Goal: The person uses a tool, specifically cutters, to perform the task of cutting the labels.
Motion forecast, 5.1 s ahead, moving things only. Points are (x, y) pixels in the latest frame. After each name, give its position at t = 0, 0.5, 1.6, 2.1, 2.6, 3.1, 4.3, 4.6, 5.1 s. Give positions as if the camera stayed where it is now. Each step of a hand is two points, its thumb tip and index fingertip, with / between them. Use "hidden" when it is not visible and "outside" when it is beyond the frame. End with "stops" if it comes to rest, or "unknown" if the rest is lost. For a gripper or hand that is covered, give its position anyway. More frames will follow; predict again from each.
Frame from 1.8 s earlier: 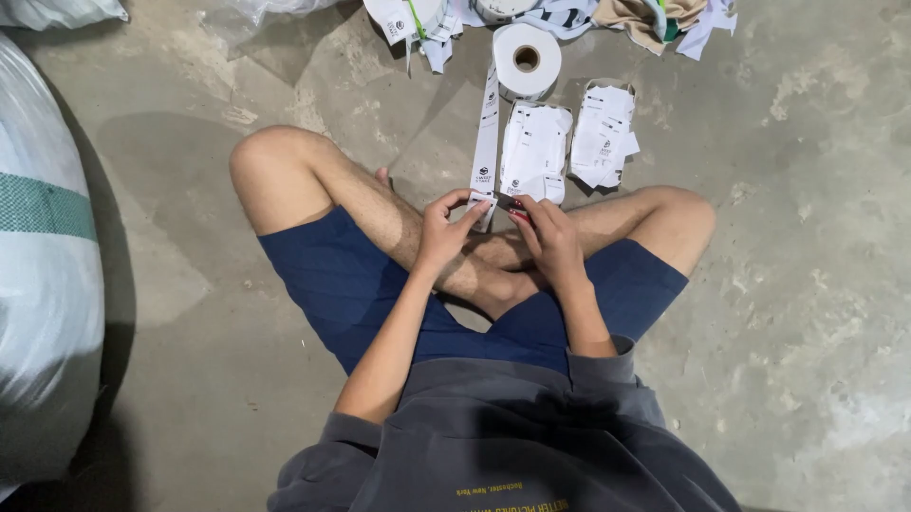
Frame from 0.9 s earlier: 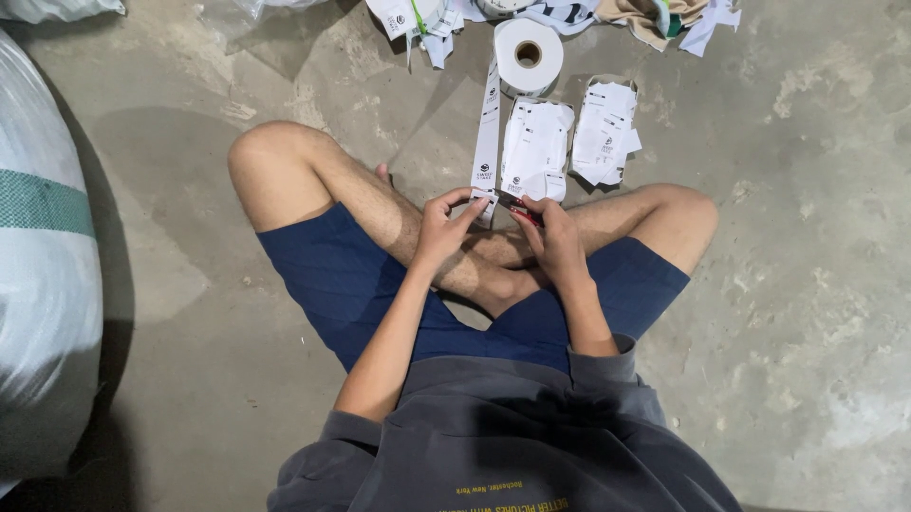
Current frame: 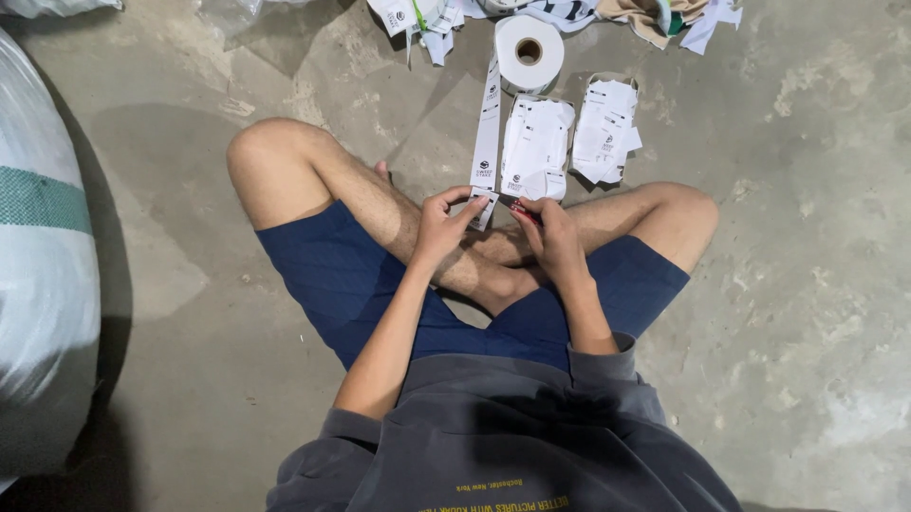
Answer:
red-handled thread snips: (518, 206) (512, 208) (508, 211) (530, 197) (570, 193) (629, 136) (542, 193) (517, 217) (532, 227)
white label roll: (528, 53) (528, 53) (528, 53) (528, 53) (528, 53) (528, 53) (528, 61) (517, 69) (505, 84)
printed white label strip: (487, 145) (488, 145) (488, 146) (486, 146) (481, 133) (487, 148) (494, 161) (479, 184) (484, 189)
cut white label: hidden hidden hidden (490, 214) (524, 192) (593, 154) (608, 158) stops
left hand: (491, 199)/(489, 192) (492, 203)/(490, 196) (494, 208)/(494, 204) (492, 205)/(489, 199) (478, 188)/(481, 186) (465, 188)/(489, 199) (468, 191)/(484, 186) (480, 197)/(487, 196) (492, 221)/(497, 220)
right hand: (514, 217)/(525, 206) (509, 218)/(521, 208) (504, 219)/(513, 207) (524, 201)/(528, 190) (550, 184)/(547, 191) (610, 138)/(608, 145) (499, 204)/(537, 216) (479, 243)/(522, 242) (494, 257)/(533, 247)

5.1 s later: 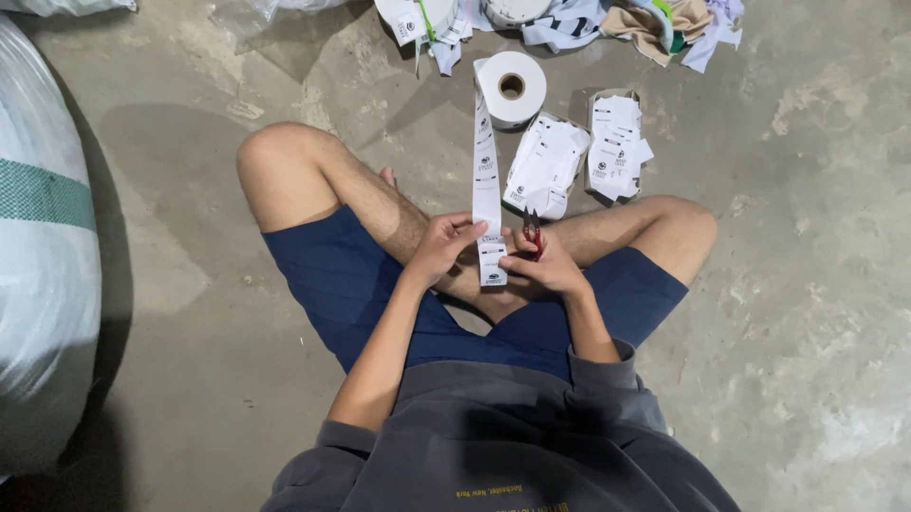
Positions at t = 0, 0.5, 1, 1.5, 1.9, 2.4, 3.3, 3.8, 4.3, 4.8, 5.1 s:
red-handled thread snips: (532, 230) (557, 211) (562, 184) (566, 160) (546, 228) (550, 232) (552, 235) (556, 234) stops
white label roll: (511, 88) (500, 113) (495, 120) (544, 56) stops
printed white label strip: (487, 192) (504, 232) (478, 229) (488, 227) (491, 194) (485, 183) (484, 171) stops
left hand: (494, 224)/(498, 222) (534, 330)/(540, 329) (497, 332)/(497, 331) (493, 309)/(495, 305) (489, 205)/(494, 204) (493, 218)/(492, 213) (496, 221)/(498, 214) stops
right hand: (494, 259)/(533, 251) (527, 218)/(546, 229) (498, 118)/(498, 135) (543, 149)/(536, 174) (504, 235)/(536, 248) (509, 222)/(540, 245) stops

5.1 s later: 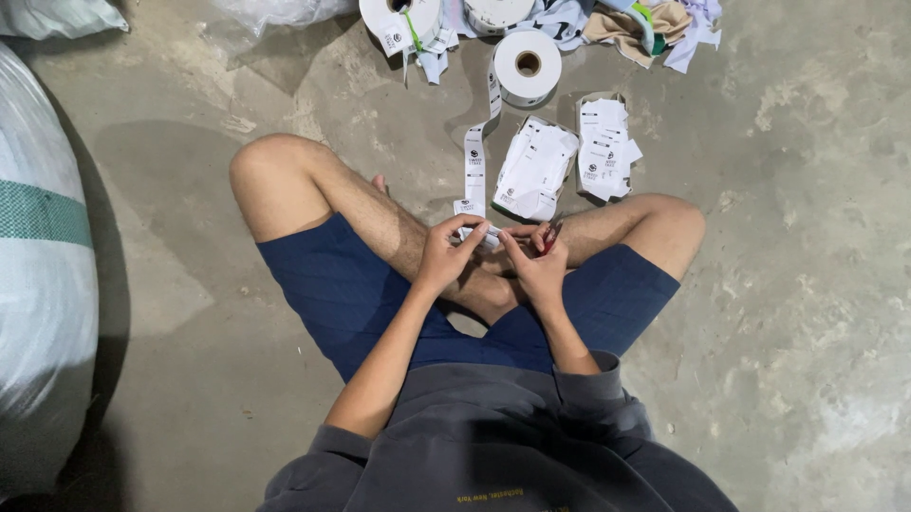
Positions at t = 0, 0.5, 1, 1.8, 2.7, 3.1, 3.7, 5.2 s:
red-handled thread snips: (551, 236) (551, 237) (553, 235) (551, 233) (553, 232) (559, 233) (611, 270) (567, 289)
printed white label strip: (474, 178) (474, 179) (474, 178) (474, 179) (476, 180) (472, 177) (479, 196) (487, 191)
left hand: (490, 226)/(493, 223) (489, 225)/(491, 221) (489, 225)/(491, 222) (487, 226)/(489, 225) (491, 225)/(493, 222) (497, 231)/(498, 224) (522, 264)/(519, 265) (514, 263)/(514, 263)
right hand: (496, 233)/(532, 257) (495, 233)/(532, 256) (495, 232)/(532, 256) (495, 231)/(514, 250) (498, 233)/(511, 248) (511, 236)/(525, 252) (537, 261)/(564, 288) (553, 293)/(569, 268)

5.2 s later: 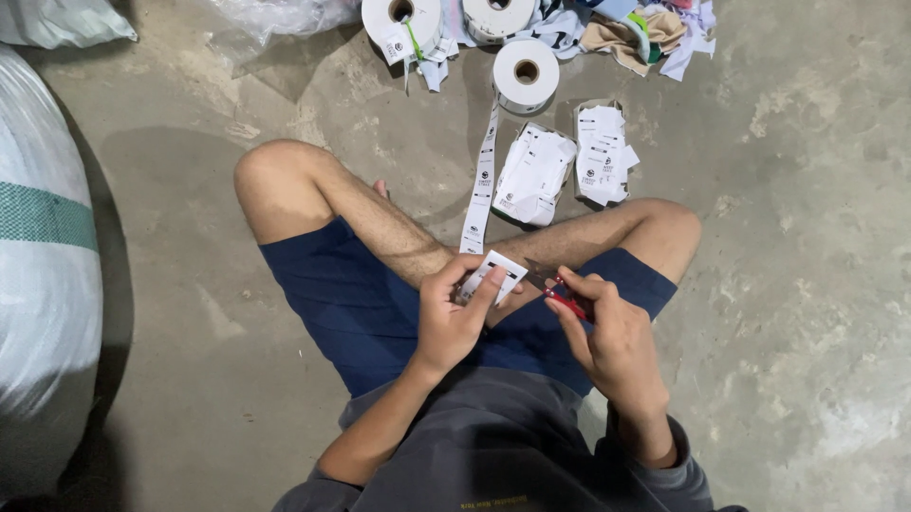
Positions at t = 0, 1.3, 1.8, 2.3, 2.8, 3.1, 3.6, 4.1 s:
red-handled thread snips: (561, 296) (563, 301) (564, 302) (589, 310) (632, 203) (648, 147) (585, 136) (506, 69)
printed white label strip: (481, 199) (486, 201) (485, 201) (482, 199) (484, 190) (483, 192) (478, 179) (477, 194)
cut white label: hidden hidden hidden (527, 301) (574, 205) (601, 156) (592, 143) (595, 175)
left hand: (508, 269)/(508, 270) (532, 291)/(529, 290) (529, 295)/(528, 284) (538, 296)/(528, 286) (454, 243)/(458, 241) (457, 257)/(460, 243) (514, 273)/(518, 223) (648, 436)/(692, 430)
right hand: (547, 300)/(563, 274) (555, 310)/(575, 298) (557, 313)/(576, 301) (575, 302)/(582, 269) (610, 196)/(611, 208) (630, 133)/(629, 135) (577, 131)/(575, 134) (497, 72)/(488, 87)

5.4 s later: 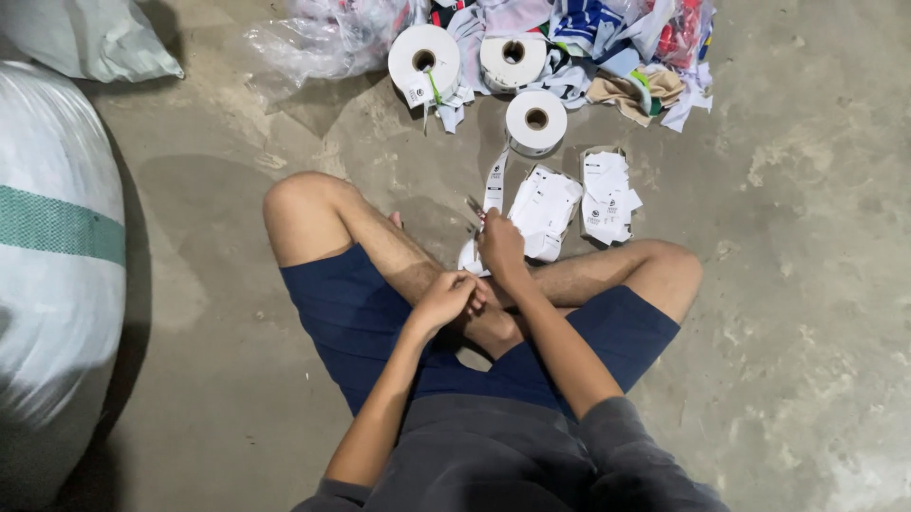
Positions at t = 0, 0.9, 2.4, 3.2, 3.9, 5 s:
red-handled thread snips: (478, 213) (593, 316) (631, 328) (632, 328) (634, 329) (618, 314)
printed white label strip: (488, 206) (508, 239) (510, 236) (505, 236) (505, 234) (503, 228)
left hand: (475, 280)/(487, 288) (522, 276)/(537, 273) (539, 306)/(537, 299) (537, 302)/(542, 302) (537, 302)/(542, 299) (528, 292)/(526, 285)
right hand: (482, 237)/(489, 228) (518, 319)/(574, 340) (549, 313)/(604, 347) (550, 314)/(602, 347) (551, 315)/(603, 348) (571, 303)/(604, 327)

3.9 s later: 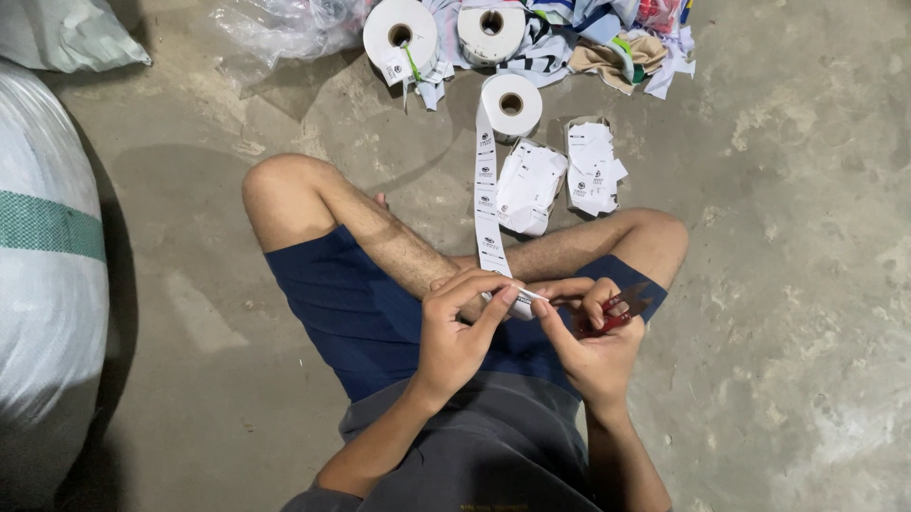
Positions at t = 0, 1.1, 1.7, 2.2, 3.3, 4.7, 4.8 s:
red-handled thread snips: (619, 309) (604, 293) (555, 290) (550, 289) (549, 289) stops
printed white label strip: (487, 218) (486, 212) (477, 206) (471, 206) (478, 203) stops
left hand: (519, 286)/(525, 283) (512, 276)/(510, 269) (487, 260)/(483, 252) (501, 270)/(494, 261) (509, 271)/(503, 264) (516, 282)/(515, 275) (520, 287)/(520, 279)
right hand: (536, 298)/(589, 329) (557, 285)/(590, 308) (553, 297)/(559, 264) (545, 297)/(552, 264) (543, 296)/(549, 271) (543, 298)/(548, 279) (548, 300)/(548, 279)

